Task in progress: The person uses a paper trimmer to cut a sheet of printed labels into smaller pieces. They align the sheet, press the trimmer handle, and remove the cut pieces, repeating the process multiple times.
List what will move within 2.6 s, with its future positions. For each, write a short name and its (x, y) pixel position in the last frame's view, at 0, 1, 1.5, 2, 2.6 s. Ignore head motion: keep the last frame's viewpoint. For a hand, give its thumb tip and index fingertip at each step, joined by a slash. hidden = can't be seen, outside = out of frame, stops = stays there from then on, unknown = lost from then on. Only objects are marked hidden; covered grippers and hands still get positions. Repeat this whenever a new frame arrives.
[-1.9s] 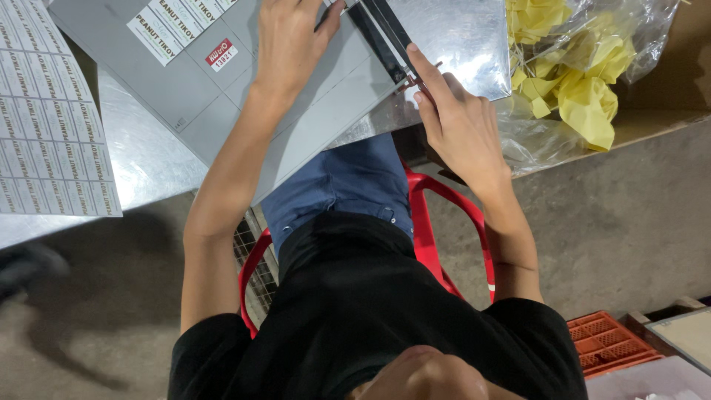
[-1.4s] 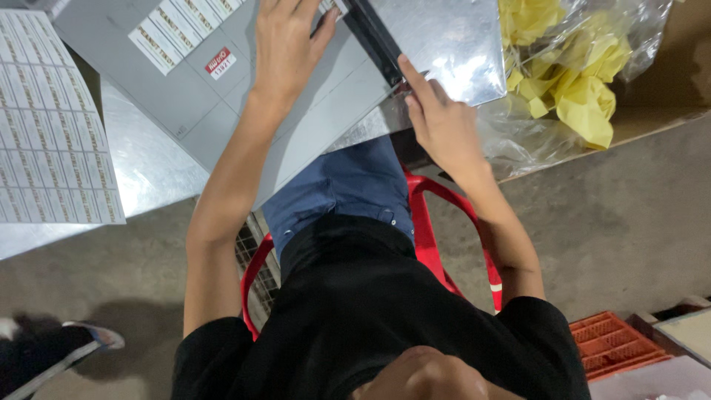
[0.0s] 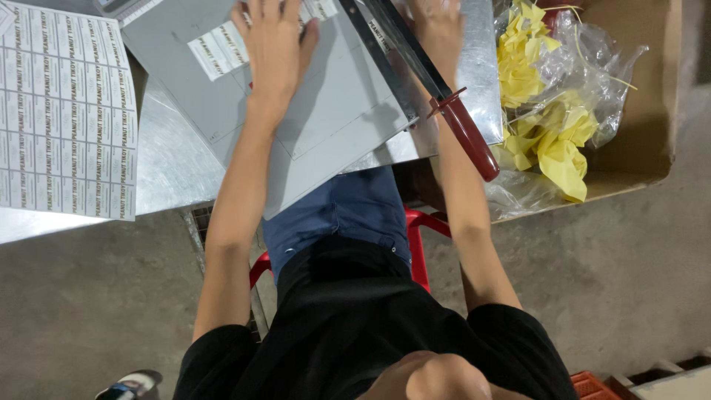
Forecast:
paper trimmer blade arm with dark red handle: (433, 84) (425, 104) stops
strip of printed labels: (261, 33) (319, 66) (315, 69) stops
left hand: (313, 26)/outside (348, 53)/(350, 33) (348, 52)/(347, 43) unknown
right hand: (391, 17)/outside (429, 131)/(430, 85) (426, 134)/(425, 88) stops

